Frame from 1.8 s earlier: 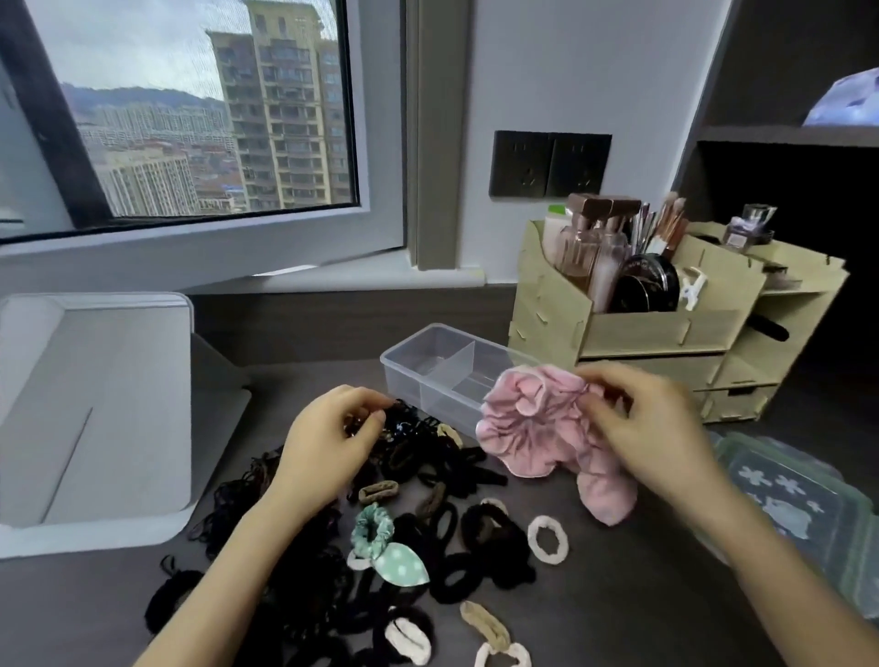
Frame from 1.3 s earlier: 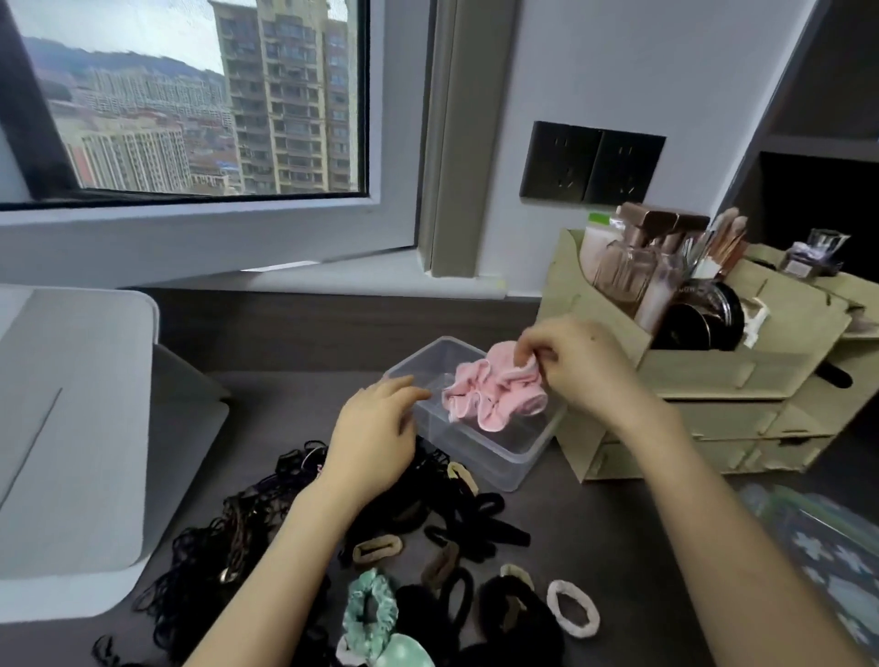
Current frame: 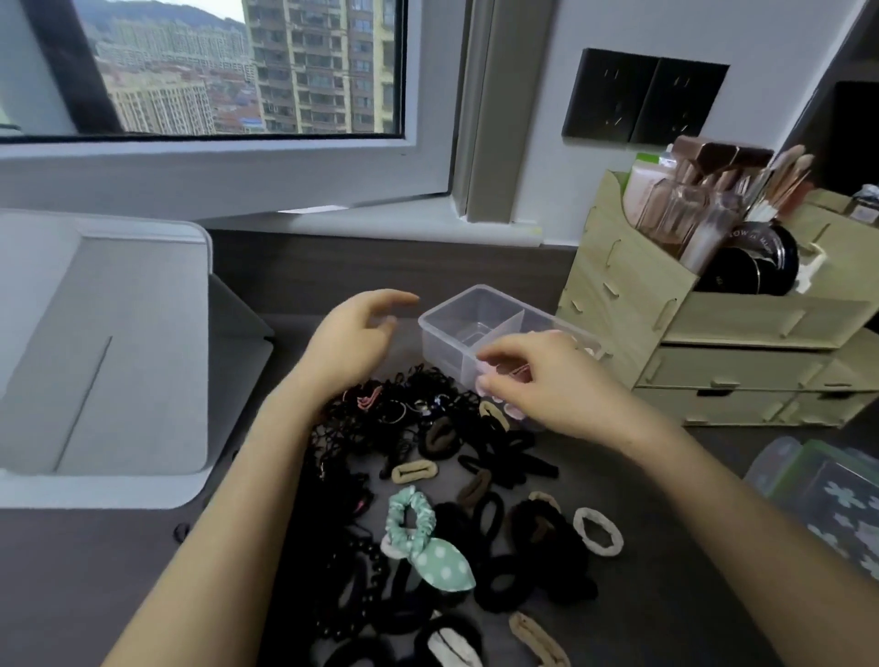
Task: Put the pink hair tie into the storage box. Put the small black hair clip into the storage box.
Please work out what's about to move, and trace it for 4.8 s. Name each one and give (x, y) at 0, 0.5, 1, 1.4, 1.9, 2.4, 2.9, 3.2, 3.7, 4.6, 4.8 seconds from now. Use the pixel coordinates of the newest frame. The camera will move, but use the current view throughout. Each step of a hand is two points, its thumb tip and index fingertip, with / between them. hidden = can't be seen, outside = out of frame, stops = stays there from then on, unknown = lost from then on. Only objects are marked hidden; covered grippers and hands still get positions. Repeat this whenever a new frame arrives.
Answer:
bunch of small black and pink elastics: (385, 404) (358, 401) (363, 366) (373, 292) (446, 318) (423, 338) (423, 338) (423, 338) (423, 338) hidden hidden
bunch of small black elastics: hidden hidden hidden (396, 398) (396, 398) (396, 398) (396, 398) (396, 398) (334, 411) (465, 327) (462, 327)
left hand: (387, 319)/(419, 297) (330, 447)/(301, 390) (361, 411)/(321, 348) (370, 401)/(339, 343) (362, 396)/(342, 349) (362, 404)/(348, 359) (354, 414)/(342, 377) (338, 427)/(305, 393) (344, 442)/(320, 374) (365, 434)/(343, 374) (364, 432)/(343, 375)
right hand: (476, 374)/(469, 350) (347, 428)/(352, 369) (356, 374)/(349, 358) (384, 294)/(378, 286) (448, 326)/(464, 326) (421, 307)/(412, 306) (390, 387)/(371, 381) (395, 391)/(422, 377) (358, 421)/(344, 397) (454, 326)/(455, 314) (415, 318)/(409, 326)

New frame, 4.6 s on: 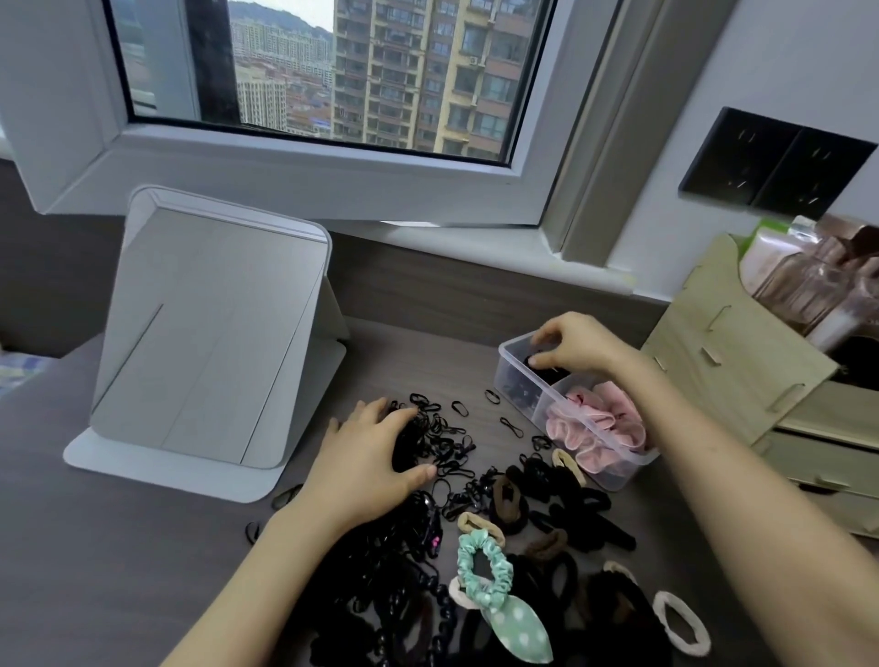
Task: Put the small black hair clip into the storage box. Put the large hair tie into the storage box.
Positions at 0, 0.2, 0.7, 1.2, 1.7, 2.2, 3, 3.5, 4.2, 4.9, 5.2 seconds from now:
bunch of small black elastics: hidden hidden (428, 440) (428, 440) (389, 454) (437, 428) (538, 355) (545, 366) stops
black fabric hair ties: hidden hidden hidden hidden hidden hidden (598, 529) (598, 529) (612, 527) (630, 524) (652, 391)
mint polka-dot bow scrunchie: (496, 587) (496, 587) (496, 587) (496, 587) (496, 587) (496, 587) (496, 587) (496, 587) (496, 587) (526, 638) (521, 636)
left hand: (438, 461)/(419, 394) (437, 459)/(419, 394) (423, 440)/(411, 396) (402, 438)/(403, 402) (342, 429)/(362, 384) (393, 419)/(396, 395) (469, 488)/(447, 419) (472, 455)/(463, 416) (495, 527)/(485, 474) (522, 614)/(541, 589) (522, 616)/(533, 601)
right hand: (533, 362)/(532, 350) (503, 350)/(491, 356) (466, 434)/(433, 404) (468, 433)/(452, 437) (376, 520)/(364, 421) (427, 445)/(411, 425) (535, 377)/(518, 364) (565, 338)/(541, 340) (542, 490)/(528, 432) (630, 527)/(603, 493) (664, 400)/(640, 376)

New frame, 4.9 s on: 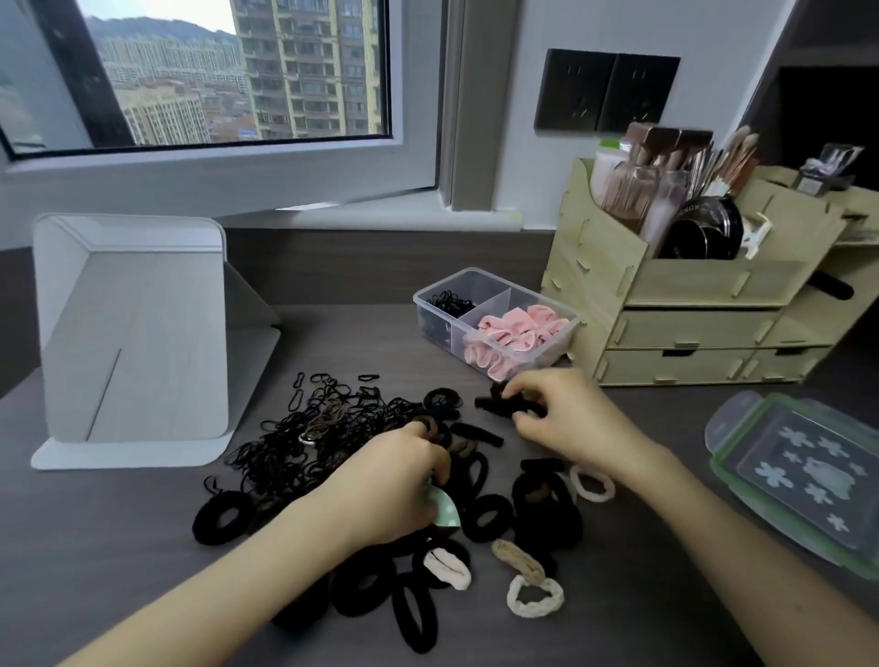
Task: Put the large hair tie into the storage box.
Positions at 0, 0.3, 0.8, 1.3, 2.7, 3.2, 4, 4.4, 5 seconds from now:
black fabric hair ties: (510, 403) (526, 301) (534, 313) (534, 313) hidden hidden hidden hidden hidden
mint polka-dot bow scrunchie: (441, 505) (436, 502) (449, 380) (525, 326) (501, 355) stops
large black hair tie bundle: (545, 509) (545, 509) (545, 509) (530, 497) (509, 336) (506, 329) stops
white ring hair tie: (592, 483) (592, 483) (592, 483) (592, 483) (592, 483) (579, 481) (531, 487) (561, 344) (519, 341)
white and black hair tie bunch: hidden hidden (399, 480) (399, 480) (399, 480) (399, 480) (415, 519) (427, 502) (431, 495)
left hand: (436, 488)/(454, 471) (438, 491)/(449, 481) (447, 386)/(452, 380) (512, 329)/(520, 327) (456, 335)/(496, 343) (452, 365)/(475, 362) (438, 531)/(451, 509) (425, 526)/(463, 477) (420, 480)/(446, 483)
right hand: (516, 408)/(496, 389) (541, 308)/(523, 294) (528, 452)/(503, 402) (526, 497)/(493, 462) (506, 326)/(489, 325) (573, 500)/(558, 482) (487, 493)/(479, 475) (524, 329)/(530, 328) (506, 309)/(491, 306)

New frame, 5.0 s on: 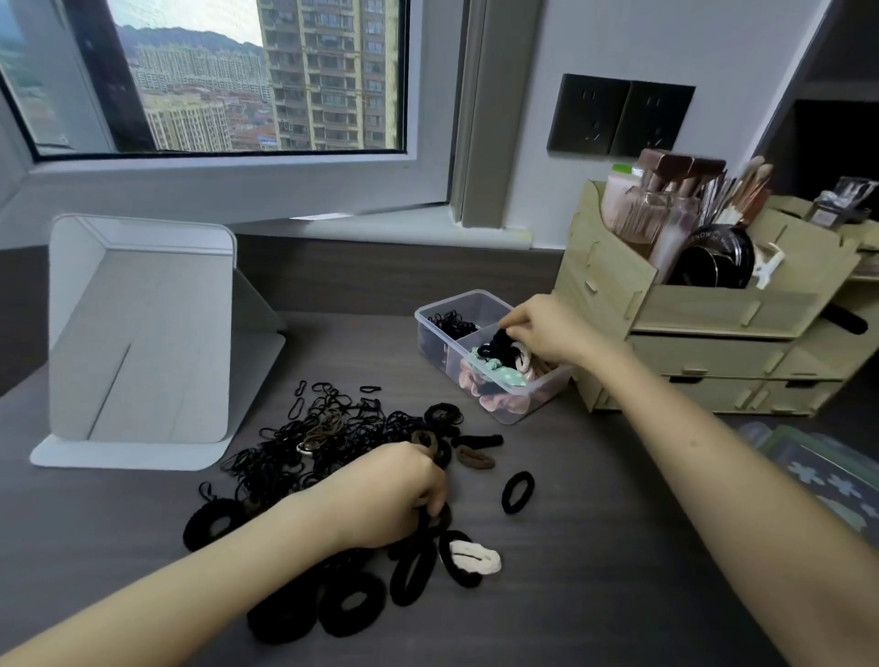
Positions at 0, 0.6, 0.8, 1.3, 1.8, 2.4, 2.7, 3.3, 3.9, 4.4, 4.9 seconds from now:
white and black hair tie bunch: (427, 513) (457, 364) (506, 331) (488, 348) (462, 366) (462, 366) (462, 366) (462, 366) hidden hidden hidden
folded white hair tie: (475, 557) (475, 557) (475, 557) (475, 557) (475, 557) (463, 503) (468, 487) (526, 327) hidden hidden hidden
beige and dark hair tie bunch: (415, 457) (415, 457) (415, 457) (415, 457) (415, 457) (407, 466) (400, 466) (443, 501) (491, 356) (517, 341) hidden
black and brown hair tie bunch: hidden hidden hidden hidden hidden hidden hidden (523, 489) (523, 489) (510, 464) (510, 345)
left hand: (416, 497)/(442, 502) (465, 353)/(468, 355) (505, 322)/(510, 324) (459, 341)/(479, 351) (394, 351)/(439, 362) (403, 549)/(418, 455) (419, 508)/(441, 429) (447, 532)/(468, 475) (503, 377)/(499, 365) (528, 340)/(522, 336) (426, 356)/(432, 357)
right hand: (512, 326)/(497, 323) (581, 315)/(548, 298) (586, 334)/(556, 314) (511, 346)/(487, 326) (529, 349)/(487, 329) (419, 518)/(422, 427) (451, 481)/(457, 468) (511, 324)/(518, 325) (526, 429)/(517, 411) (488, 499)/(487, 469) (510, 329)/(511, 328)

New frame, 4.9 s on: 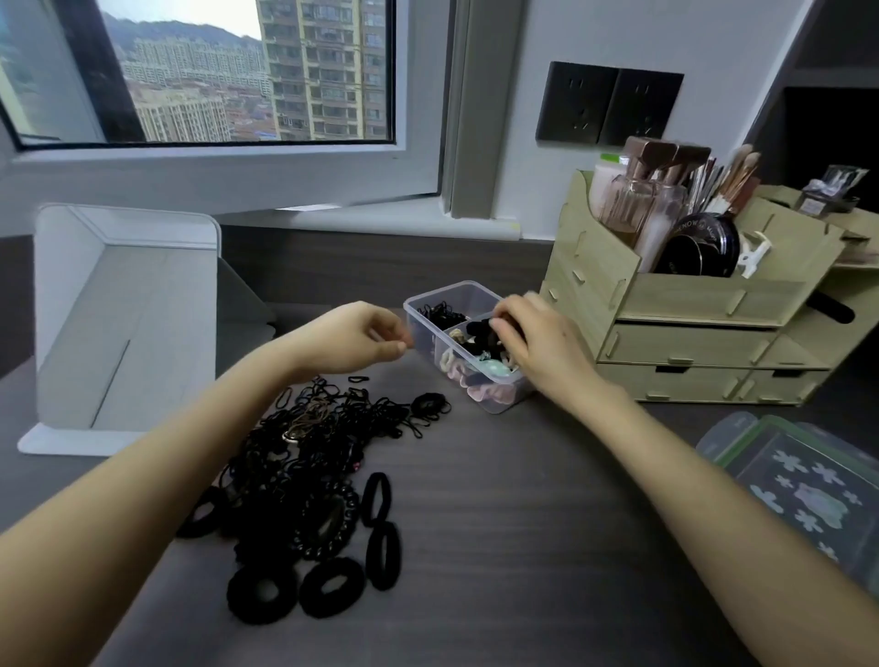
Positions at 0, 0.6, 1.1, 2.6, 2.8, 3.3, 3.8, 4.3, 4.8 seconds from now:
thick black hair tie bunch: (297, 590) (297, 590) (340, 563) (494, 337) (505, 354) (513, 343) (509, 344) (491, 348) (491, 348)
left hand: (410, 345)/(417, 346) (344, 512)/(335, 490) (352, 590)/(333, 562) (486, 325)/(498, 318) (498, 332)/(497, 325) (493, 353)/(493, 324) (493, 331)/(487, 316) (388, 337)/(410, 331) (266, 601)/(279, 530)
right hand: (495, 318)/(496, 317) (371, 567)/(358, 495) (420, 511)/(414, 506) (513, 327)/(492, 319) (514, 351)/(499, 356) (523, 350)/(517, 360) (520, 342)/(530, 368) (511, 340)/(522, 328) (310, 544)/(309, 497)

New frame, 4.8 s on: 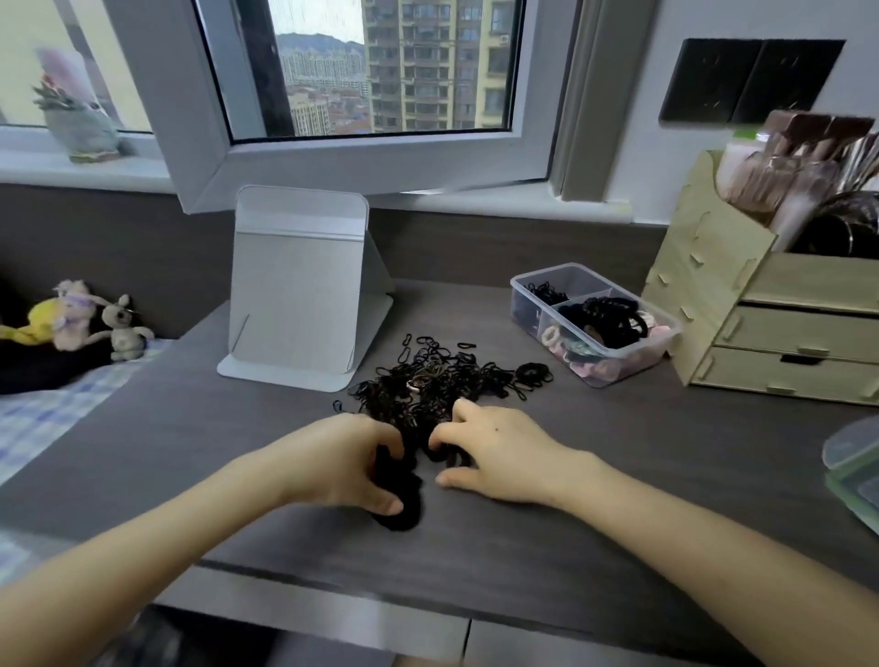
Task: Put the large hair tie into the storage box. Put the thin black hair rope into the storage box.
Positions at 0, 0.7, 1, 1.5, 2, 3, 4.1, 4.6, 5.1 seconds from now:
thick black hair ties: (394, 477) (438, 391) (570, 299) (590, 304) (590, 307) stops
black ring hair tie: (455, 457) (561, 370) (640, 281) (613, 288) (621, 301) (622, 289) hidden hidden hidden
black hair tie bunch: hidden hidden hidden hidden hidden (376, 428) (353, 426) (393, 462) (393, 409)
small black ring hair tie: (532, 374) (532, 374) (532, 374) (532, 374) (532, 374) (532, 374) (499, 384) (431, 429) (485, 415)
left hand: (402, 503)/(408, 454) (442, 395)/(450, 389) (559, 295)/(553, 295) (587, 295)/(586, 293) (600, 300)/(594, 289) (538, 281)/(544, 285) (358, 428)/(360, 418) (401, 482)/(409, 469) (405, 408)/(409, 401)
right hand: (433, 468)/(430, 433) (548, 383)/(554, 385) (633, 296)/(629, 292) (602, 287)/(607, 293) (621, 301)/(626, 303) (564, 334)/(557, 335) (511, 368)/(494, 356) (432, 423)/(428, 415) (463, 400)/(463, 409)

